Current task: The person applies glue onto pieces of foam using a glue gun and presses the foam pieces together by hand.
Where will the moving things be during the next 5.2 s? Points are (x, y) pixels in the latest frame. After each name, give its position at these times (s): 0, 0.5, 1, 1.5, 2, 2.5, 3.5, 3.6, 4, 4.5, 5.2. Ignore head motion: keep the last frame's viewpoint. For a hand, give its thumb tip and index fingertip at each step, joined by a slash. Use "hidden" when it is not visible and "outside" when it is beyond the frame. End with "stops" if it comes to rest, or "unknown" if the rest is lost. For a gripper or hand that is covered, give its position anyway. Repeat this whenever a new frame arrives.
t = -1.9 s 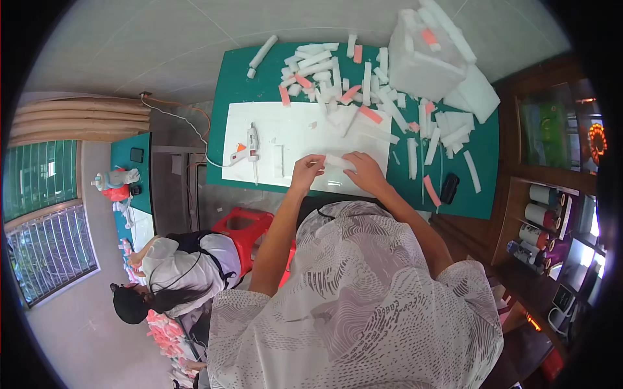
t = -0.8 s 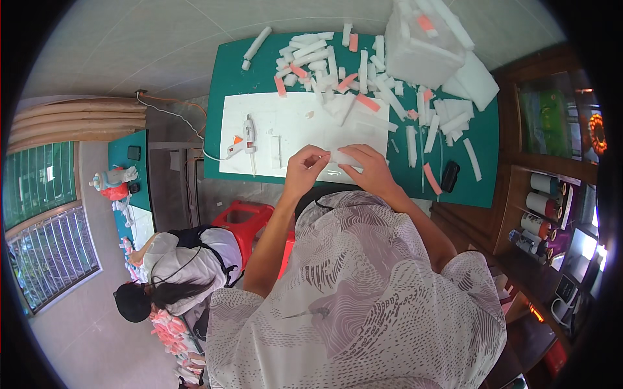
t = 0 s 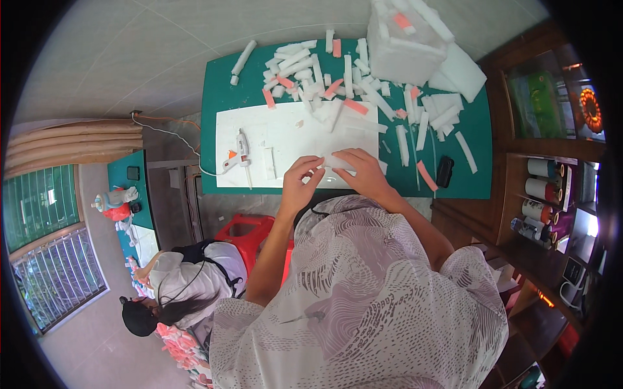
long white foam strip: (341, 163) (339, 167) (340, 168) (340, 168) (338, 166) (339, 167) (342, 167) (340, 168) (329, 166) (325, 159) (323, 163)
left hand: (322, 170)/(324, 160) (320, 172)/(320, 168) (323, 173)/(323, 168) (322, 172)/(322, 168) (322, 175)/(320, 161) (323, 177)/(320, 163) (325, 174)/(326, 162) (325, 174)/(325, 163) (322, 176)/(318, 161) (308, 169)/(306, 158) (306, 171)/(304, 161)
right hand: (338, 171)/(337, 155) (337, 176)/(334, 160) (339, 176)/(335, 161) (338, 176)/(335, 162) (339, 174)/(338, 158) (337, 176)/(336, 160) (341, 175)/(340, 160) (340, 175)/(339, 160) (328, 176)/(325, 161) (371, 159)/(370, 142) (356, 169)/(356, 157)

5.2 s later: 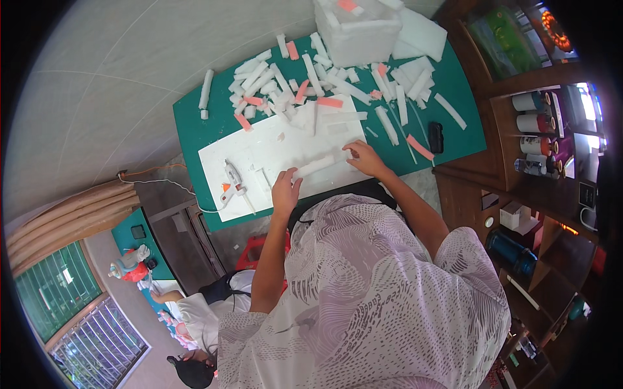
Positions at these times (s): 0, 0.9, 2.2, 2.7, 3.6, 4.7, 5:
long white foam strip: (314, 166) (309, 171) (290, 175) (294, 169) (299, 172) (261, 190) (267, 173)
left hand: (301, 179)/(296, 170) (294, 184)/(289, 175) (275, 188)/(270, 178) (281, 185)/(275, 174) (285, 188)/(278, 179) (261, 208)/(253, 201) (265, 189)/(258, 181)
right hand: (349, 162)/(345, 150) (359, 144)/(352, 127) (304, 114)/(308, 114) (334, 111)/(329, 107) (326, 162)/(324, 155) (324, 149)/(325, 145) (289, 189)/(292, 176)

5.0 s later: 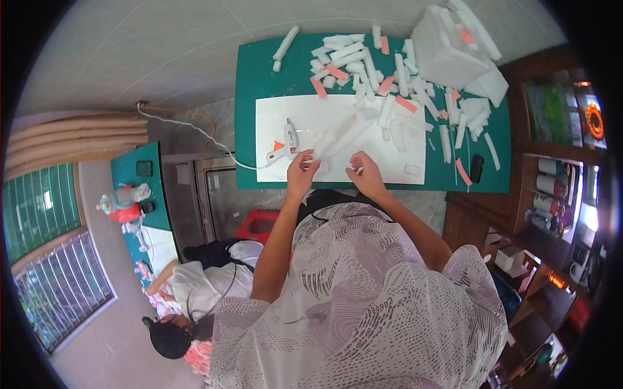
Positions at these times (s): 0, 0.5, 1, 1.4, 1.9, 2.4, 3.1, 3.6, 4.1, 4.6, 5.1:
long white foam strip: (326, 148) (353, 144) (354, 147) (355, 148) (353, 148) (350, 148) (349, 147) (346, 141) (348, 141) (352, 141) (358, 139)
left hand: (319, 162)/(313, 152) (347, 154)/(343, 144) (302, 155)/(302, 145) (267, 167)/(269, 153) (269, 168)/(271, 150) (279, 166)/(278, 149) (331, 168)/(323, 150) (346, 151)/(339, 137) (349, 152)/(341, 138) (351, 153)/(343, 138) (353, 160)/(342, 138)
right hand: (347, 170)/(353, 158) (346, 153)/(354, 152) (346, 154)/(351, 147) (344, 156)/(347, 148) (343, 157)/(345, 148) (343, 157)/(346, 149) (344, 157)/(345, 151) (344, 155)/(346, 148) (354, 159)/(349, 148) (353, 144)/(351, 147) (359, 143)/(369, 127)

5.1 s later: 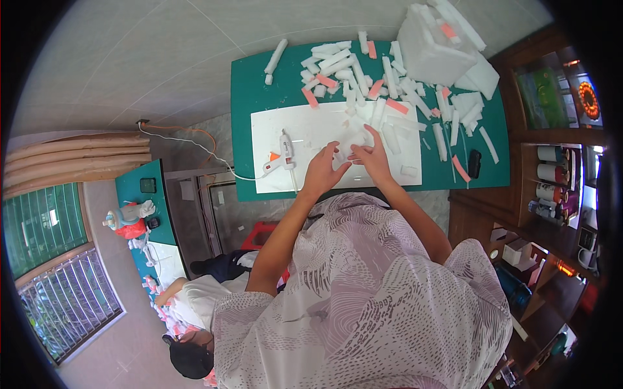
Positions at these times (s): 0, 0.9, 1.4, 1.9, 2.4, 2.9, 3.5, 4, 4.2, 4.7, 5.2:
white hot glue gun with orange trigger: (285, 152) (285, 152) (285, 152) (282, 155) (313, 168) (315, 169) (311, 166) (311, 167) (302, 164) (278, 156) (283, 151)
left hand: (349, 166)/(337, 145) (345, 167)/(337, 145) (272, 172)/(271, 156) (275, 174)/(275, 159) (302, 184)/(306, 178) (304, 183)/(306, 180) (302, 181)/(302, 178) (301, 181)/(301, 179) (294, 181)/(296, 174) (265, 175)/(270, 157) (275, 157)/(277, 142)

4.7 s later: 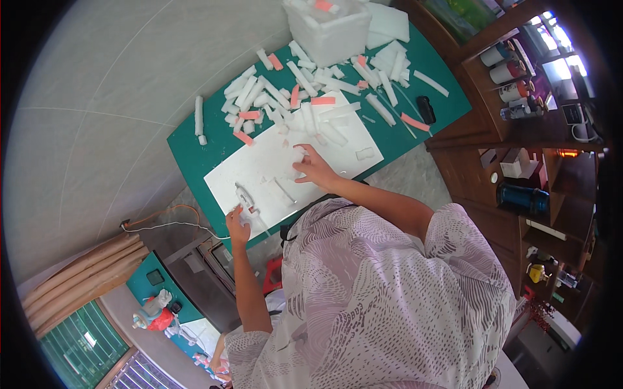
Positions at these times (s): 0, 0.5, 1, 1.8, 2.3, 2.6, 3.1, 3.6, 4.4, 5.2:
long white foam strip: (296, 160) (301, 157) (298, 162) (308, 149) (298, 159) stops
small white foam block: hidden hidden hidden (278, 111) (281, 178) (284, 178) (288, 179) (289, 179) (285, 184) (284, 185)
left hand: (243, 224)/(238, 207) (240, 206)/(235, 193) (329, 143)/(329, 141) (286, 120)/(274, 107) (289, 183)/(277, 174) (291, 182)/(279, 175) (294, 182)/(282, 175) (297, 181)/(283, 173) (292, 187)/(277, 180) (290, 188)/(276, 182)

